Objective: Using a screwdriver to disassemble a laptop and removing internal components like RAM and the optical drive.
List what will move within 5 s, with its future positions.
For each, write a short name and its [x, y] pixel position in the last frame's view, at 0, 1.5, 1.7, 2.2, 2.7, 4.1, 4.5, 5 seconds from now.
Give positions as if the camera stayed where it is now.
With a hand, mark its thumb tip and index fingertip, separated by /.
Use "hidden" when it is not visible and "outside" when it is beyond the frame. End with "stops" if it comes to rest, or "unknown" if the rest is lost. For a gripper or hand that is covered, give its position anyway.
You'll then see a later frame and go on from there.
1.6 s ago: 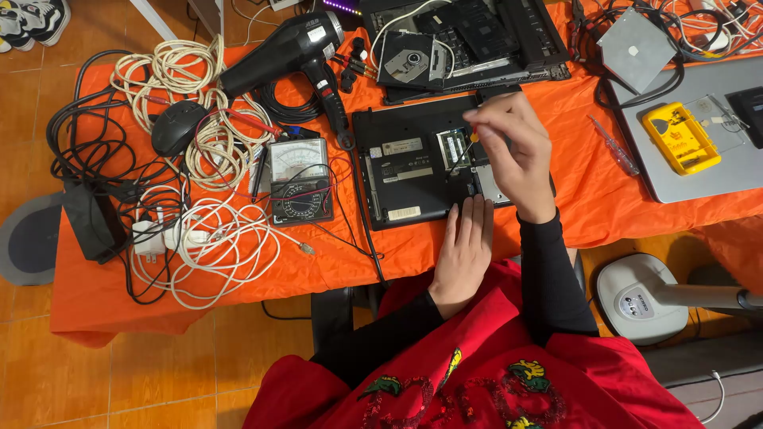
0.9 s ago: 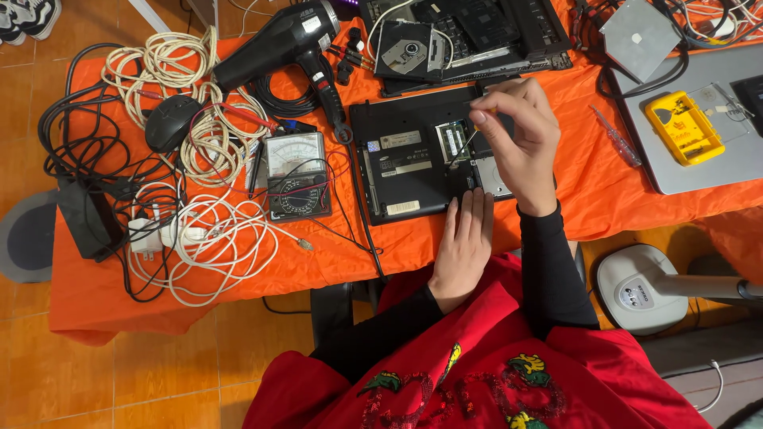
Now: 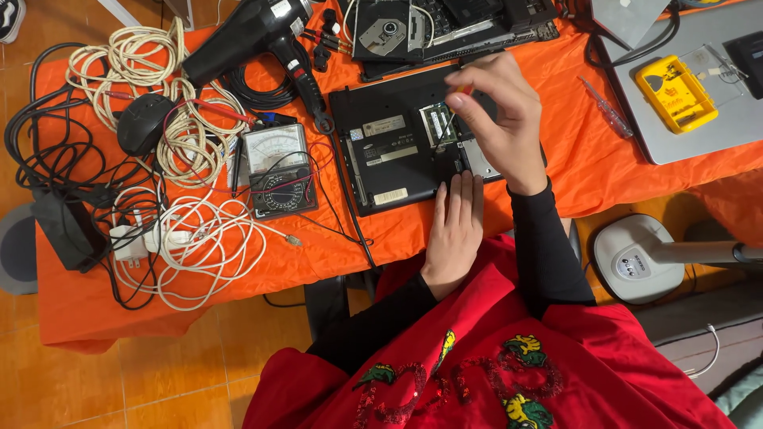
yellow and red screwdriver: [454, 112] [458, 105] [457, 107] [457, 105] [455, 105] [460, 103] [469, 94] [483, 94]
right hand: [448, 99]/[452, 82] [466, 88]/[458, 68] [459, 91]/[456, 74] [456, 93]/[453, 74] [452, 92]/[452, 70] [460, 90]/[460, 62] [473, 78]/[477, 45] [492, 76]/[502, 35]

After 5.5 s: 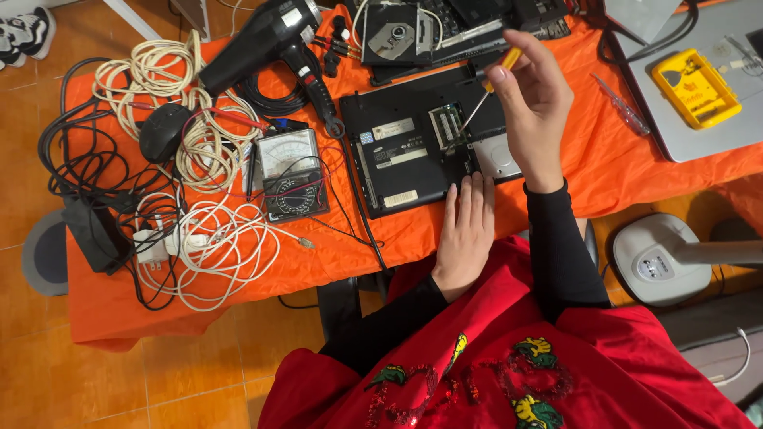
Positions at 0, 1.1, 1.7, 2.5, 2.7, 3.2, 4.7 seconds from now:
yellow and red screwdriver: [486, 92] [477, 101] [470, 112] [491, 95] [498, 94] [503, 91] [485, 110]
right hand: [495, 71]/[509, 33] [489, 84]/[485, 57] [473, 103]/[472, 81] [505, 76]/[515, 37] [511, 77]/[527, 44] [523, 71]/[544, 33] [495, 96]/[498, 63]

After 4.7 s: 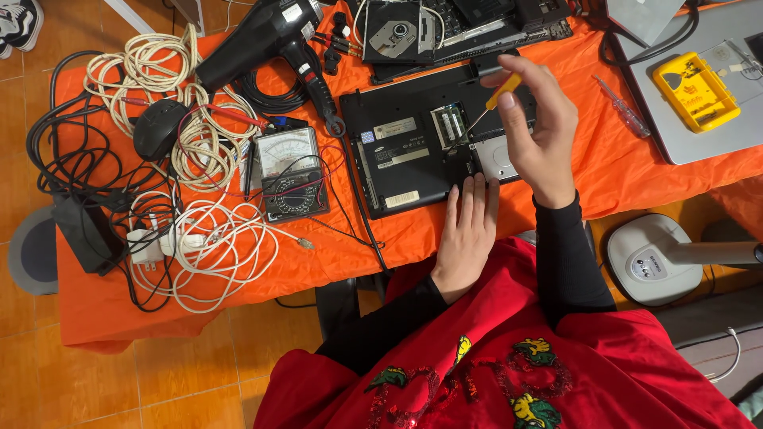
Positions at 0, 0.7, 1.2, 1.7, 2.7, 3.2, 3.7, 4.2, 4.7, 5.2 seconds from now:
yellow and red screwdriver: [488, 108] [472, 126] [478, 118] [476, 117] [489, 108] [494, 105] [485, 115] [478, 121] stops
right hand: [499, 95]/[501, 61] [479, 115]/[471, 93] [486, 105]/[481, 74] [479, 106]/[478, 75] [493, 92]/[505, 62] [491, 93]/[509, 55] [484, 107]/[493, 73] [485, 114]/[483, 89] [484, 107]/[481, 87] [479, 107]/[475, 88]

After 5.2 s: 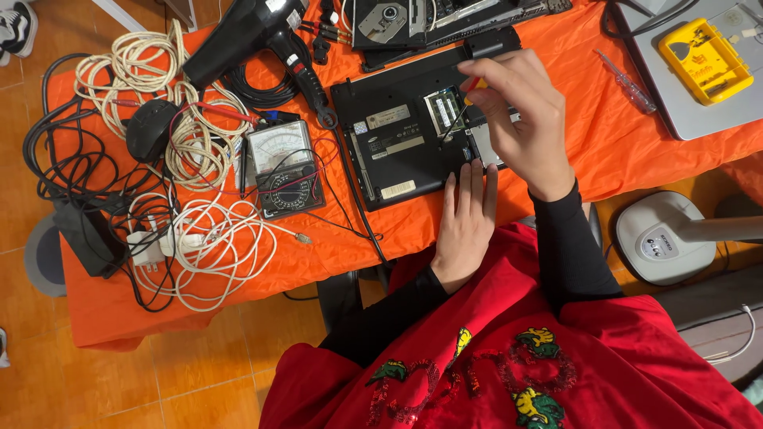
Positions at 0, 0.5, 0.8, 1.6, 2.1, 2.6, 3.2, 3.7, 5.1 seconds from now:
yellow and red screwdriver: [467, 104] [479, 92] [481, 90] [484, 89] [484, 91] [478, 93] [474, 84] [465, 87] [473, 91]
right hand: [472, 89]/[466, 69] [481, 80]/[491, 43] [485, 80]/[495, 42] [487, 72]/[496, 42] [491, 75]/[495, 43] [481, 82]/[483, 51] [492, 71]/[488, 32] [481, 75]/[476, 40] [488, 78]/[479, 35]

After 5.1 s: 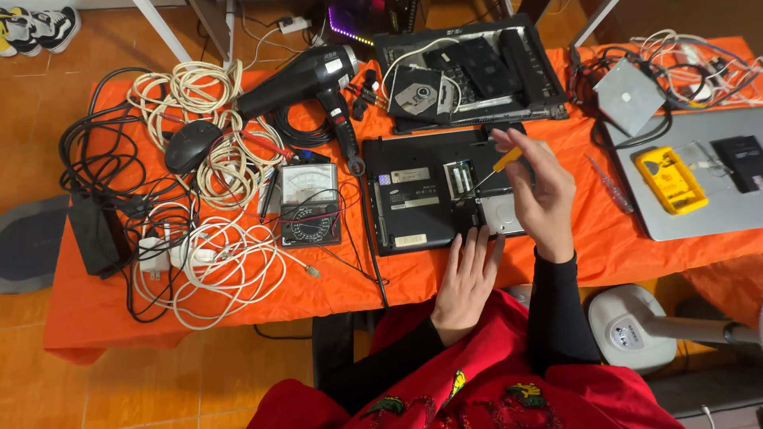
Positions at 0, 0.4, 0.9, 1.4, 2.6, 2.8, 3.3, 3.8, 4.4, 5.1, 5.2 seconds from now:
left hand: [489, 273]/[496, 233] [487, 274]/[499, 237] [483, 276]/[500, 240] [483, 279]/[494, 245] stops
right hand: [507, 163]/[507, 131] [487, 158]/[485, 130] [507, 143]/[519, 117] [510, 149]/[518, 123] [500, 155]/[512, 128] [505, 155]/[511, 130] [499, 151]/[509, 126] [493, 155]/[510, 137] [507, 153]/[511, 128] stops

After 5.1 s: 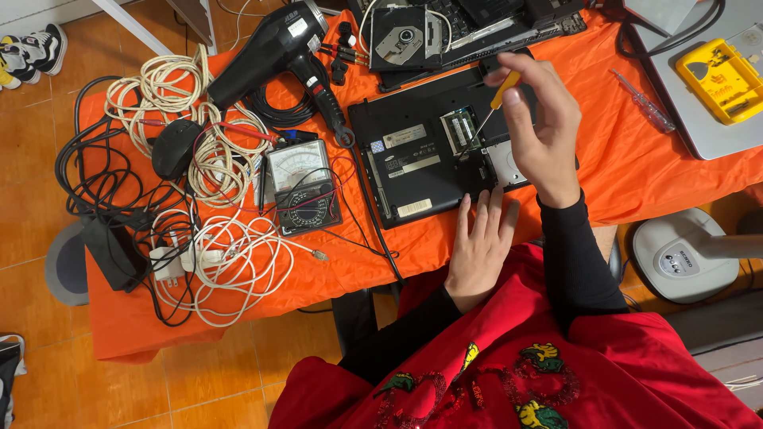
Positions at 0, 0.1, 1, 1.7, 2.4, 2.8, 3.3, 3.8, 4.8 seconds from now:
right hand: [502, 92]/[501, 59] [499, 92]/[500, 59] [500, 92]/[503, 54] [492, 97]/[501, 69] stops

